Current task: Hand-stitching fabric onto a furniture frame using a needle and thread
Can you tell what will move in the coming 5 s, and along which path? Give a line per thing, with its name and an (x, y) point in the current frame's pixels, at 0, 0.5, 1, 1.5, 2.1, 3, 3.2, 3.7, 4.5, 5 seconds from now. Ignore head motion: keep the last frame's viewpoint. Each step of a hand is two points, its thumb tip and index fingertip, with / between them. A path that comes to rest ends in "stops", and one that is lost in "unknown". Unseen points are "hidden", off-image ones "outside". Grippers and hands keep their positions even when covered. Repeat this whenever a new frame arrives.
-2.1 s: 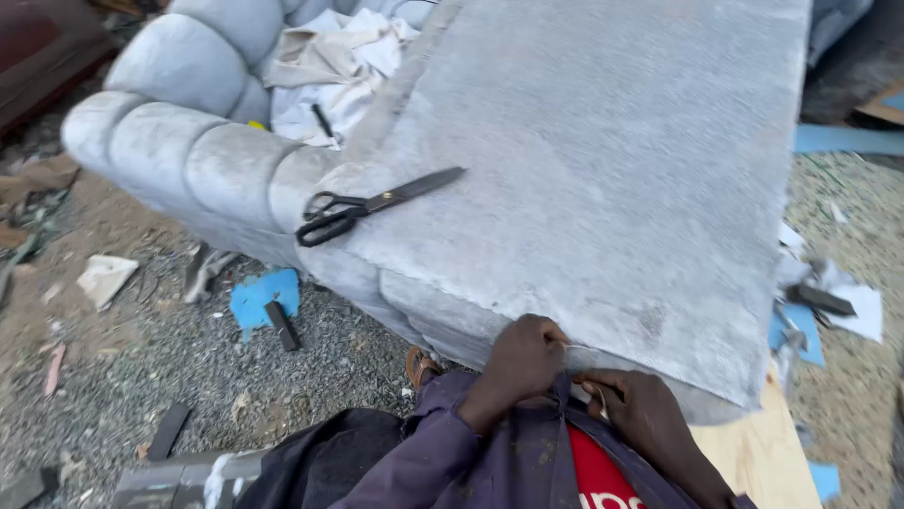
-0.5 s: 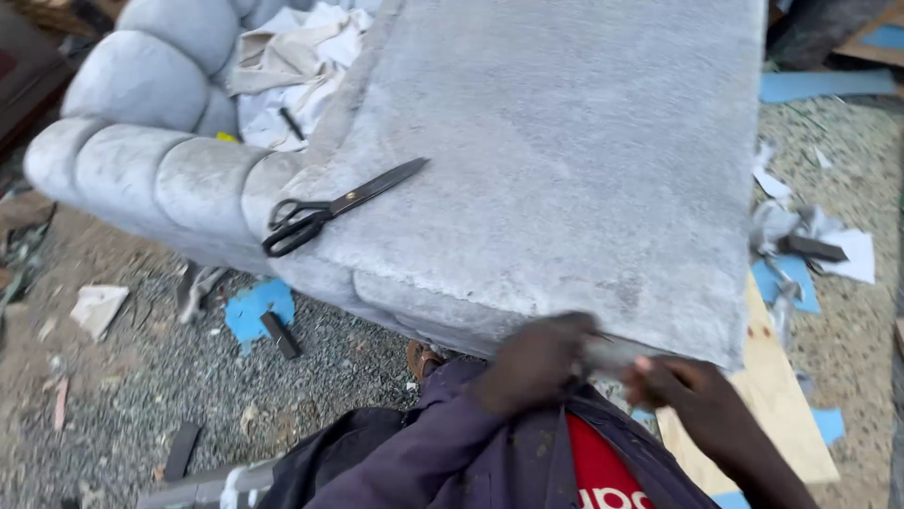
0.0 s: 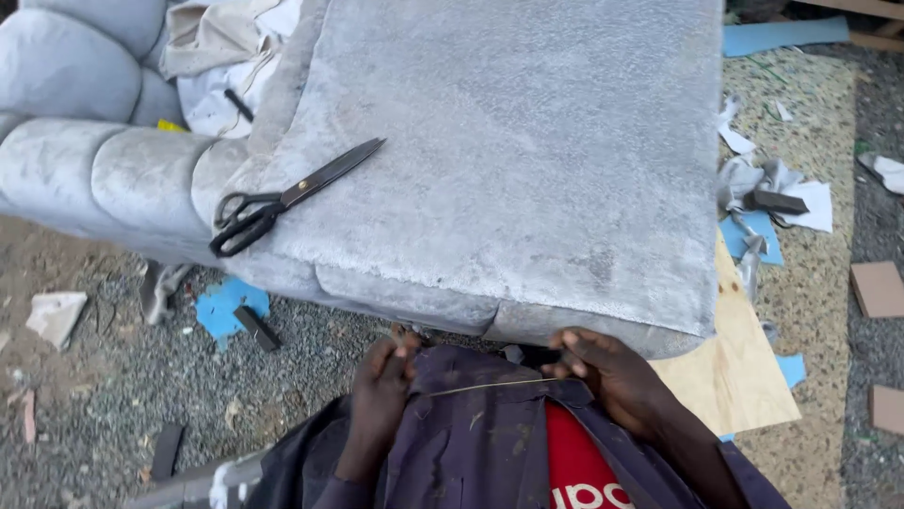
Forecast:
curved metal needle: hidden (503, 304) (516, 305) (528, 306) (538, 306) (561, 303) hidden hidden hidden (534, 307)
tan sewing thread: (487, 385) (549, 346) (549, 349) (534, 344) (534, 349) hidden hidden hidden (495, 378) (544, 367)
left hand: (403, 347)/(420, 351) (492, 314)/(498, 320) (509, 320)/(511, 311) (512, 318)/(517, 322) (534, 305)/(537, 313) (525, 304)/(516, 298) (519, 300)/(513, 301) (563, 321)/(575, 311) (434, 341)/(446, 337) (520, 316)/(519, 322)
right hand: (566, 332)/(552, 346) (621, 323)/(606, 344) (601, 326)/(588, 352) (557, 346)/(540, 361) (561, 342)/(547, 359) (532, 400)/(497, 370) (590, 304)/(582, 304) (591, 332)/(609, 359) (559, 352)/(545, 367) (557, 359)/(542, 373)

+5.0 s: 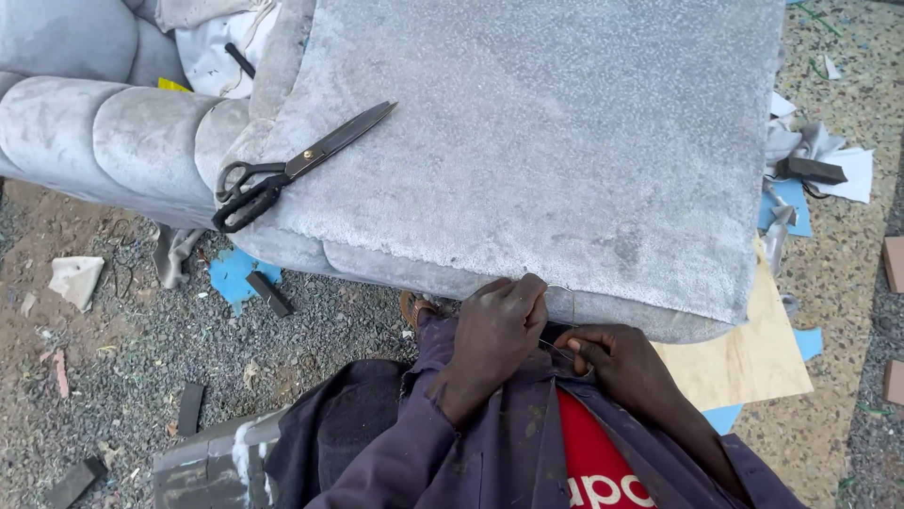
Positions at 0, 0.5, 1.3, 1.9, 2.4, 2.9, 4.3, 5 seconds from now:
curved metal needle: (552, 287) (556, 291) (593, 302) hidden hidden hidden (562, 285) (553, 284)
tan sewing thread: (559, 348) (571, 320) hidden hidden hidden (501, 343) (572, 316) (572, 323)
left hand: (537, 296)/(535, 302) (537, 299)/(544, 295) (559, 286)/(560, 277) (618, 312)/(632, 306) (665, 318)/(703, 310) (429, 317)/(437, 327) (544, 288)/(556, 289) (547, 308)/(547, 301)
right hand: (572, 338)/(556, 351) (570, 343)/(555, 341) (635, 334)/(627, 352) (622, 328)/(632, 364) (681, 327)/(701, 369) (597, 314)/(573, 307) (577, 335)/(567, 344) (577, 336)/(581, 354)

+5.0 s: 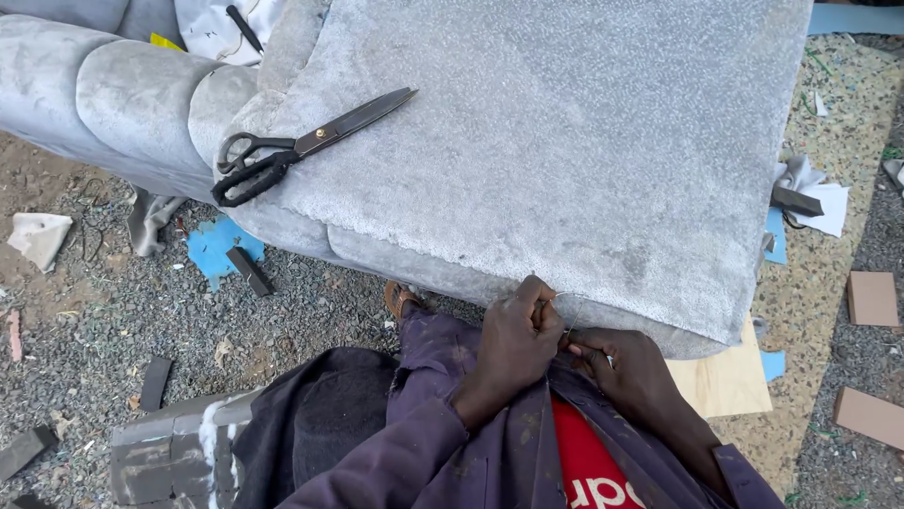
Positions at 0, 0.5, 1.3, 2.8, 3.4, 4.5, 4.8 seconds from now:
curved metal needle: (559, 294) (568, 293) (589, 297) (575, 303) (575, 301) (590, 305) (585, 303)
left hand: (552, 317)/(552, 310) (553, 299)/(566, 298) (562, 289)/(557, 288) (543, 311)/(551, 308) (562, 310)/(562, 310) (587, 305)/(587, 313) (555, 315)/(550, 285)
right hand: (576, 347)/(577, 365) (574, 344)/(578, 368) (636, 280)/(636, 312) (586, 351)/(570, 354) (581, 350)/(578, 376) (580, 351)/(578, 374) (583, 414)/(568, 406)

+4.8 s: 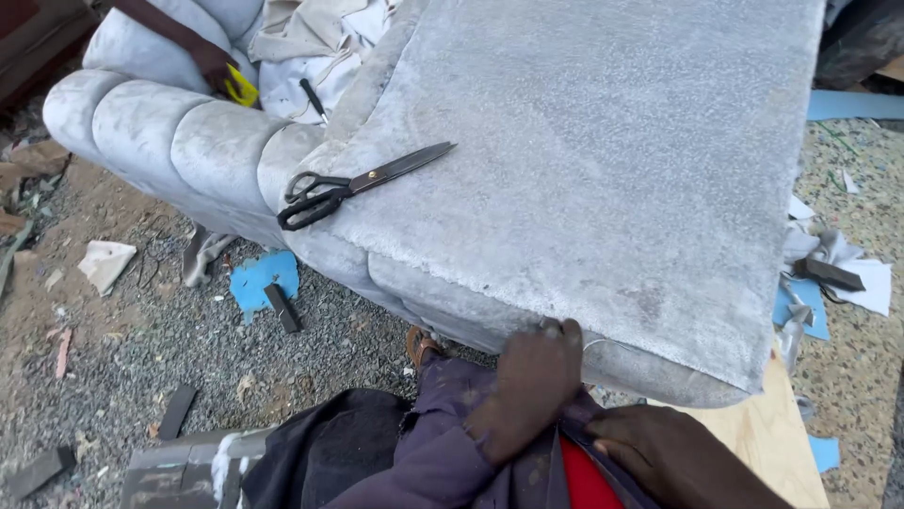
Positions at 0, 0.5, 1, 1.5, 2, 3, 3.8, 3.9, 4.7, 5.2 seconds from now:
curved metal needle: (597, 341) (617, 345) (594, 345) (571, 344) (547, 344) hidden (598, 334) (599, 334) (601, 333) (620, 337)
tan sewing thread: hidden hidden hidden (538, 375) (590, 345) (594, 380) hidden hidden hidden (513, 345)
left hand: (568, 350)/(564, 322) (572, 350)/(580, 351) (618, 347)/(630, 348) (502, 357)/(513, 363) (547, 352)/(560, 341) (567, 345)/(573, 346) (582, 339)/(597, 343) (592, 339)/(598, 338) (580, 337)/(575, 326) (600, 342)/(605, 333)
right hand: (593, 447)/(580, 441) (684, 355)/(673, 363) (621, 359)/(640, 389) (595, 386)/(567, 362) (636, 361)/(611, 377) (625, 380)/(607, 403) (608, 373)/(597, 400) (596, 379)/(594, 391) (743, 408)/(707, 384) (628, 325)/(636, 367)

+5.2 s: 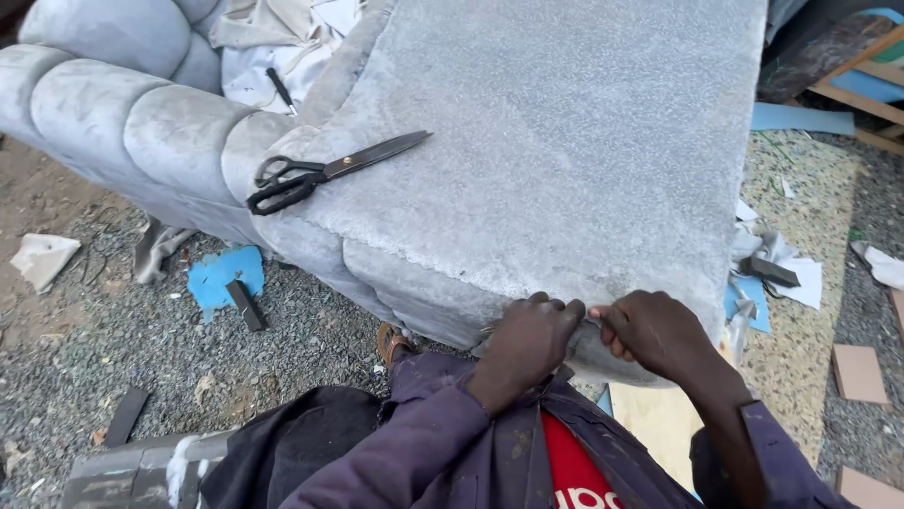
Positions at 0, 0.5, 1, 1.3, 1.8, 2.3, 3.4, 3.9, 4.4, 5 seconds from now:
curved metal needle: (590, 318) hidden hidden hidden (565, 323) (568, 324) (583, 328) (587, 327) hidden hidden
tan sewing thread: (489, 327) (517, 332) (548, 338) (524, 384) (568, 382) (571, 389) hidden hidden hidden (629, 370)
left hand: (572, 322)/(577, 315) (606, 345)/(616, 338) (496, 331)/(508, 337) (462, 355)/(471, 330) (552, 321)/(557, 322) (554, 325)/(562, 326) (559, 338)/(556, 340) (572, 312)/(559, 319) (617, 349)/(626, 349) (590, 367)/(615, 361)
right hand: (598, 307)/(604, 347) (614, 360)/(625, 388) (570, 364)/(545, 340) (591, 361)/(575, 363) (581, 361)/(568, 352) (580, 361)/(567, 352) (657, 350)/(645, 344) (598, 335)/(609, 360) (609, 371)/(625, 397) (652, 379)/(633, 407)

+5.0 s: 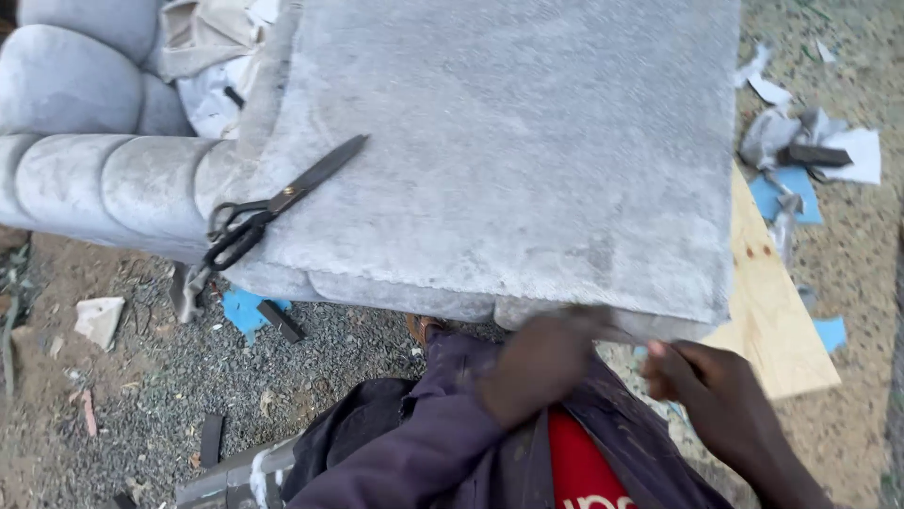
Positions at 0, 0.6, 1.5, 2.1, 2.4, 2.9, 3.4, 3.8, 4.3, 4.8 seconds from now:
curved metal needle: hidden hidden (559, 304) (561, 305) (564, 305) (590, 304) (590, 302) (590, 300) (519, 305) (431, 310)
tan sewing thread: (629, 339) (540, 373) (580, 330) (579, 333) (577, 328) (583, 345) (600, 340) (614, 335) (632, 329) (550, 327)
left hand: (584, 347)/(612, 334) (495, 324)/(505, 312) (542, 321)/(542, 325) (544, 319)/(546, 326) (548, 318)/(554, 313) (588, 300)/(588, 308) (550, 315)/(558, 296) (578, 299)/(555, 283) (585, 325)/(619, 312) (468, 322)/(476, 326)
right hand: (654, 345)/(642, 376) (606, 341)/(588, 343) (594, 359)/(575, 369) (596, 357)/(580, 367) (576, 343)/(606, 375) (593, 355)/(583, 355) (658, 349)/(643, 350) (603, 307)/(631, 330) (664, 330)/(642, 364) (579, 346)/(541, 323)

